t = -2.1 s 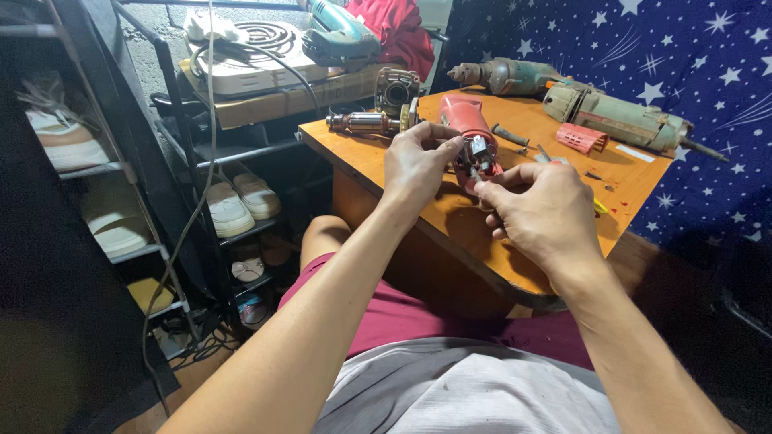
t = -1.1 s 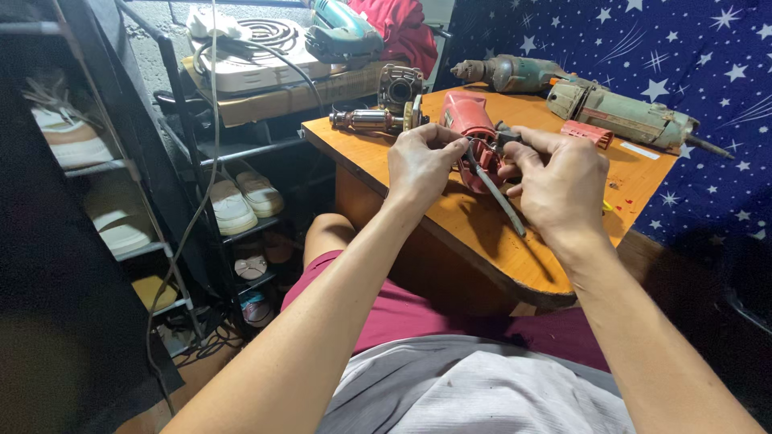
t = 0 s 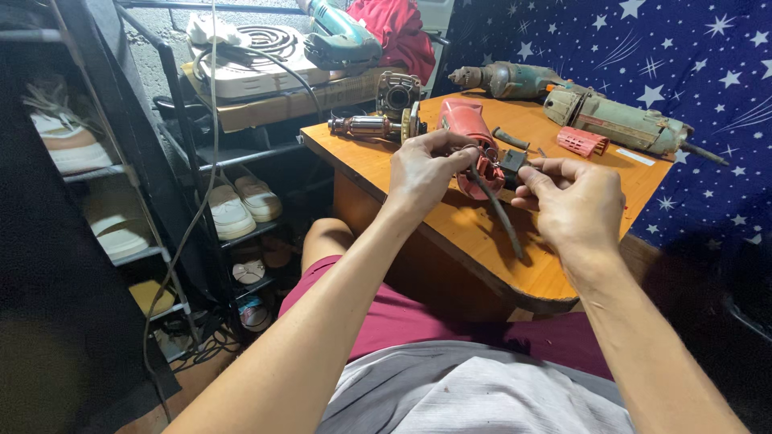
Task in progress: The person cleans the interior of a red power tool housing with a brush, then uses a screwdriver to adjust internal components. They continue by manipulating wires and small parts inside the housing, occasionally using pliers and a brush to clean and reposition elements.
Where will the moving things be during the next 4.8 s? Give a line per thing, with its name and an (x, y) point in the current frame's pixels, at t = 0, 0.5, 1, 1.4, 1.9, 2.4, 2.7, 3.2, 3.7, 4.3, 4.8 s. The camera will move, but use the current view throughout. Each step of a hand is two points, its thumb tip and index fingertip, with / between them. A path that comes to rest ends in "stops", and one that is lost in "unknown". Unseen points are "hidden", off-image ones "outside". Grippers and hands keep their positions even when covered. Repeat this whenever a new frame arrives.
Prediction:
red-handled screwdriver: hidden hidden (523, 162) (550, 170) (569, 174) (558, 160) (538, 160) stops
small black screwdriver: hidden hidden hidden hidden hidden (577, 203) (577, 203) (583, 192) (549, 171) hidden hidden
left hand: (474, 153)/(471, 143) (490, 164)/(486, 141) (487, 162)/(486, 144) (490, 164)/(494, 146) (487, 166)/(492, 147) (489, 161)/(492, 143) (486, 161)/(491, 146) (481, 142)/(485, 129) (484, 146)/(485, 132) (471, 146)/(471, 125) (469, 152)/(471, 134)
right hand: (524, 169)/(522, 167) (522, 164)/(516, 157) (519, 168)/(516, 157) (551, 174)/(555, 170) (566, 184)/(583, 191) (573, 180)/(591, 166) (599, 191)/(608, 183) (579, 196)/(592, 193) (557, 161)/(537, 152) (521, 166)/(532, 177) (520, 158)/(530, 172)

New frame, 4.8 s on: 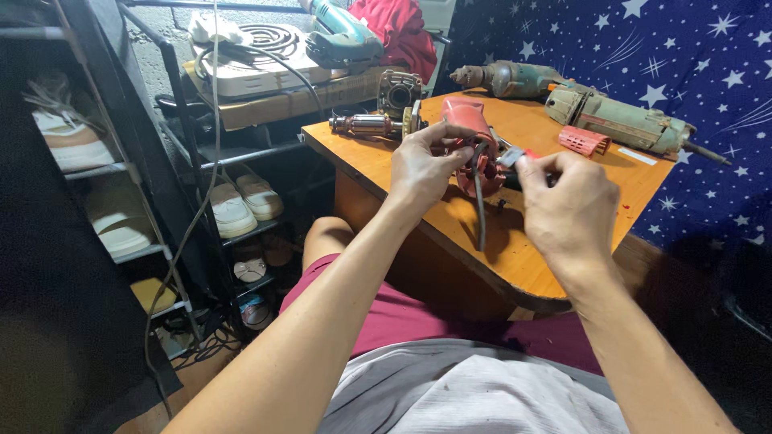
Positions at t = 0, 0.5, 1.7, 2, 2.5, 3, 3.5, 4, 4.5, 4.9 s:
left hand: (469, 151)/(470, 134) (476, 151)/(469, 137) (475, 154)/(476, 138) (477, 149)/(483, 130) (479, 151)/(480, 127) (513, 169)/(492, 148) (494, 171)/(498, 147) (500, 170)/(498, 148) (499, 167)/(496, 144) (500, 159)/(489, 147)
right hand: (519, 158)/(529, 171) (501, 168)/(517, 178) (515, 153)/(505, 153) (516, 147)/(509, 145) (513, 147)/(506, 151) (512, 151)/(504, 152) (523, 143)/(517, 143) (519, 138)/(516, 137) (512, 144)/(507, 139) (508, 170)/(502, 158)

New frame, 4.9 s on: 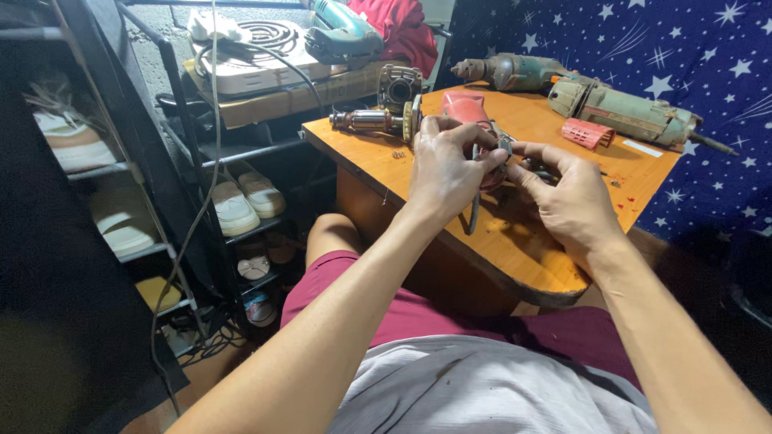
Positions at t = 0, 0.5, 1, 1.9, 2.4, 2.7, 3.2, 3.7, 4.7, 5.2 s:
left hand: (502, 155)/(491, 142) (476, 146)/(480, 138) (475, 155)/(481, 141) (477, 136)/(460, 155) (472, 147)/(459, 149) (474, 146)/(465, 150) (482, 132)/(463, 123) (495, 133)/(488, 132) (475, 143)/(464, 152) (474, 147)/(464, 152)
right hand: (511, 165)/(504, 154) (510, 166)/(508, 159) (509, 154)/(505, 151) (509, 152)/(506, 148) (503, 154)/(494, 152) (516, 148)/(505, 142) (524, 138)/(509, 144) (516, 147)/(505, 148) stops

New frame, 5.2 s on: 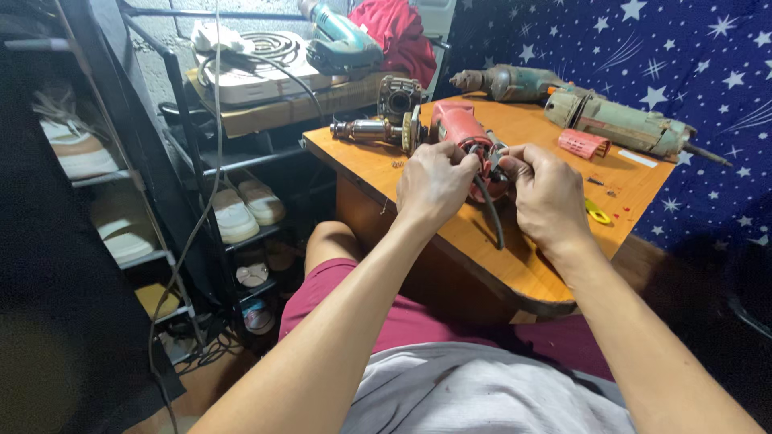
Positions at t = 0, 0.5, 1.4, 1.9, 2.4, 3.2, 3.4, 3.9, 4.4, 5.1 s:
left hand: (472, 158)/(462, 163) (468, 156)/(462, 159) (464, 155)/(446, 154) (469, 153)/(460, 171) (466, 152)/(463, 138) (461, 146)/(455, 149) (465, 154)/(455, 150) (464, 155)/(458, 155) (471, 155)/(461, 159) (468, 151)/(461, 157)
right hand: (509, 159)/(503, 157) (503, 161)/(499, 156) (496, 167)/(496, 161) (499, 168)/(499, 161) (500, 169)/(500, 161) (499, 168)/(498, 161) (499, 168)/(499, 159) (497, 172)/(495, 162) (503, 156)/(496, 162) (494, 158)/(488, 169)

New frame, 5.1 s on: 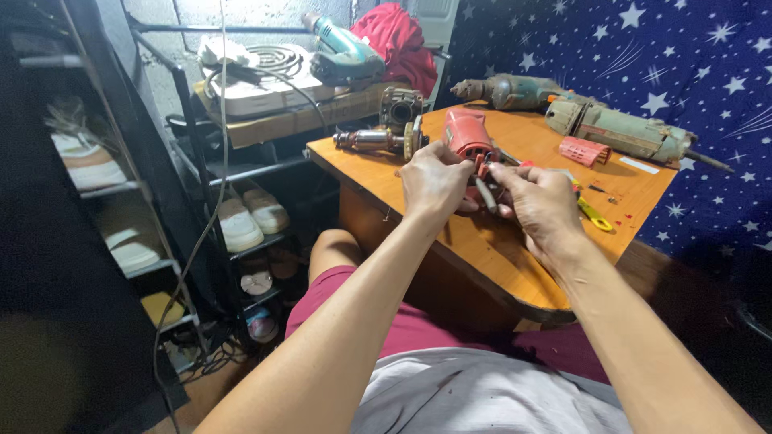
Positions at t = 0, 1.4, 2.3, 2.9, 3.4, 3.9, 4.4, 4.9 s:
yellow paintbrush: (589, 210) (589, 210) (589, 210) (589, 210) (589, 210) (583, 180) (562, 138) (571, 157)
small black screwdriver: hidden (554, 177) (539, 169) (548, 166) (571, 210) (560, 208) stops
left hand: (470, 161)/(463, 167) (501, 158)/(504, 142) (502, 159)/(493, 150) (503, 156)/(494, 149) (503, 157)/(494, 144) (499, 151)/(492, 143) (496, 156)/(491, 141) (493, 156)/(490, 143)
right hand: (496, 168)/(490, 178) (524, 161)/(526, 164) (545, 155)/(540, 167) (566, 158)/(551, 168) (585, 206)/(601, 212) (567, 207)/(592, 212) (584, 158)/(571, 157) (587, 156)/(577, 146)

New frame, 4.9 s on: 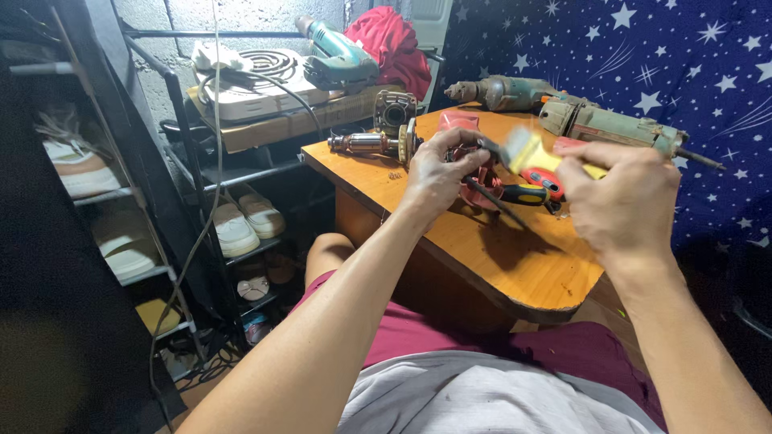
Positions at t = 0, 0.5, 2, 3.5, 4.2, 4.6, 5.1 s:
yellow paintbrush: (538, 157) (554, 147) (532, 144) (584, 149) (578, 195) hidden hidden
left hand: (485, 157)/(482, 143) (484, 156)/(482, 141) (489, 158)/(485, 143) (476, 144)/(478, 147) (483, 147)/(487, 144) (488, 147)/(493, 144) (489, 151)/(492, 137)
right hand: (577, 154)/(567, 145) (595, 158)/(582, 142) (577, 143)/(570, 134) (629, 170)/(612, 163) (591, 175)/(620, 219) (521, 155)/(529, 173) (503, 167)/(511, 172)

